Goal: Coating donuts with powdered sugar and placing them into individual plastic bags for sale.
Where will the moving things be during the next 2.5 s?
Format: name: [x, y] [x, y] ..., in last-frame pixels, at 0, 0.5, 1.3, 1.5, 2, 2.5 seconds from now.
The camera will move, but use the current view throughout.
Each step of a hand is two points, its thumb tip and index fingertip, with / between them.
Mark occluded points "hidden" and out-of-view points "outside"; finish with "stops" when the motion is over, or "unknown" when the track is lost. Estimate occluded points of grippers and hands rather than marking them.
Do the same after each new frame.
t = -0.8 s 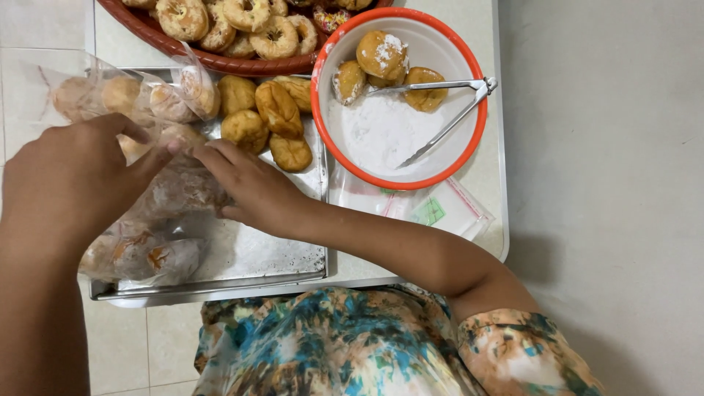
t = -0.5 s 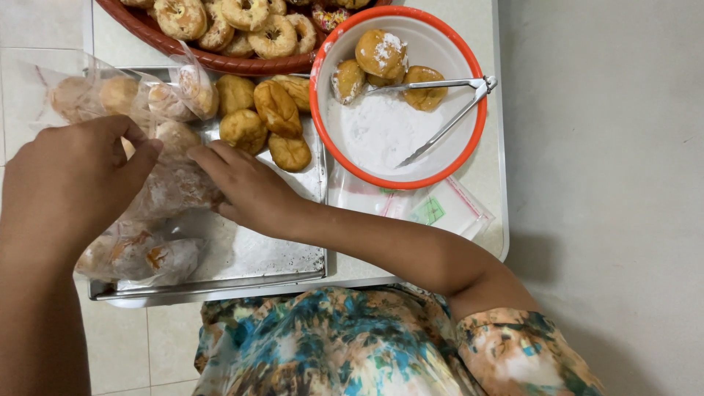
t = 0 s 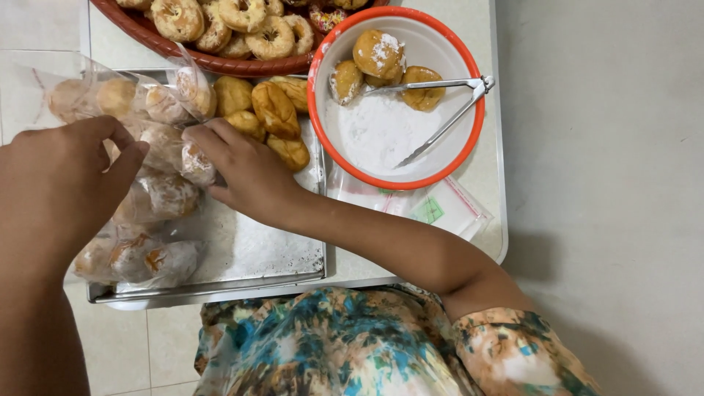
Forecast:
powdered donut in clear plastic bag: [196, 161] [195, 147] stops
empty clear plastic bag: hidden hidden hidden [438, 196] [444, 142] [396, 92]
left hand: [140, 146]/[121, 159] [156, 141]/[125, 132] [358, 76]/[343, 78] [358, 77]/[348, 82] [402, 100]/[388, 93] [377, 81]/[346, 119]
right hand: [213, 191]/[187, 136] [212, 175]/[191, 105] [404, 200]/[434, 184] [429, 184]/[435, 186] [487, 132]/[482, 121] [410, 67]/[421, 69]

